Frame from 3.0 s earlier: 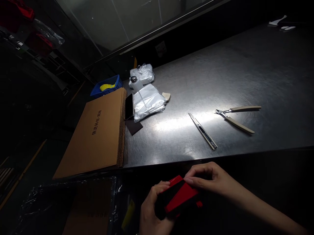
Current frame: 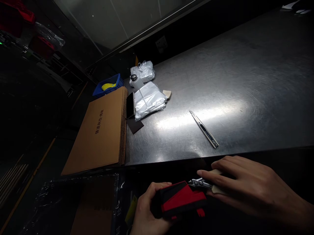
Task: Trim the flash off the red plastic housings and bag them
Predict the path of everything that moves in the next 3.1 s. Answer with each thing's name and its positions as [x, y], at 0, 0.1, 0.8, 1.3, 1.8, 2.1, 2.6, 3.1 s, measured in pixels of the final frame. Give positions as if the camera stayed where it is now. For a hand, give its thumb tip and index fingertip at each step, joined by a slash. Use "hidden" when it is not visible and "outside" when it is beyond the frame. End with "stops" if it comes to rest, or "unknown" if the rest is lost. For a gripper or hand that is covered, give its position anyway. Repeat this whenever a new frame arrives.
right hand: [213, 185]/[201, 172] [213, 185]/[201, 173] [217, 183]/[204, 174] [218, 185]/[206, 174] [217, 187]/[204, 175] [218, 187]/[207, 177] [218, 188]/[206, 176] [220, 189]/[208, 178]

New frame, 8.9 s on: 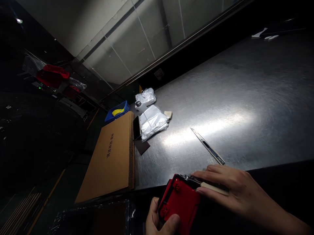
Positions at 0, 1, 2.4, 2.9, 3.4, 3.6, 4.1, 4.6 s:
red and black plastic housing: hidden hidden hidden hidden [175, 195] [173, 181] [172, 164] [169, 165]
beige-handled flush cutters: [205, 184] [205, 184] [206, 184] [215, 163] [227, 128] stops
slim utility knife: [208, 147] [208, 147] [208, 147] [208, 147] [208, 147] [194, 146] [206, 146] [210, 152]
right hand: [199, 188]/[191, 177] [199, 188]/[192, 178] [201, 189]/[192, 178] [209, 166]/[204, 157] [203, 142]/[203, 132] [200, 149]/[199, 145] [210, 144]/[204, 134] unknown

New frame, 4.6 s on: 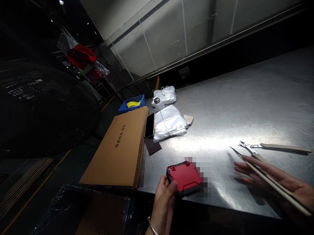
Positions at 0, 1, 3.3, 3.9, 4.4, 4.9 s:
red and black plastic housing: [184, 178] [190, 222] hidden outside outside outside
slim utility knife: [259, 188] outside [247, 167] stops
left hand: [175, 178]/[176, 173] [190, 232]/[186, 200] unknown

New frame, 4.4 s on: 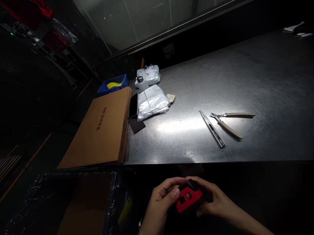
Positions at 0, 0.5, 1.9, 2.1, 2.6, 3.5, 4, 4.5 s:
red and black plastic housing: [189, 197] [188, 199] [181, 198] [179, 198] [183, 203] [178, 203] [179, 203] [181, 204]
slim utility knife: [212, 129] [212, 129] [205, 127] [210, 132] [232, 182] [216, 187] [222, 194] [217, 187]
left hand: [182, 189]/[186, 182] [180, 186]/[187, 182] [181, 216]/[171, 188] [181, 214]/[171, 188] [188, 220]/[179, 192] [182, 216]/[179, 195] [184, 217]/[179, 192] [186, 216]/[180, 192]
right hand: [196, 216]/[181, 182] [195, 217]/[182, 182] [204, 128]/[202, 119] [208, 137]/[204, 126] [219, 184]/[212, 175] [194, 189]/[197, 200] [197, 199]/[196, 209] [195, 195]/[192, 204]

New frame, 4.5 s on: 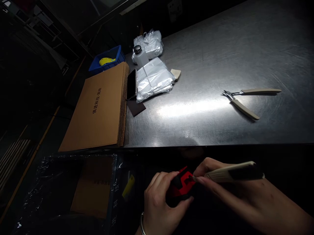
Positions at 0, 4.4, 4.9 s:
red and black plastic housing: [182, 184] [181, 172] [184, 173]

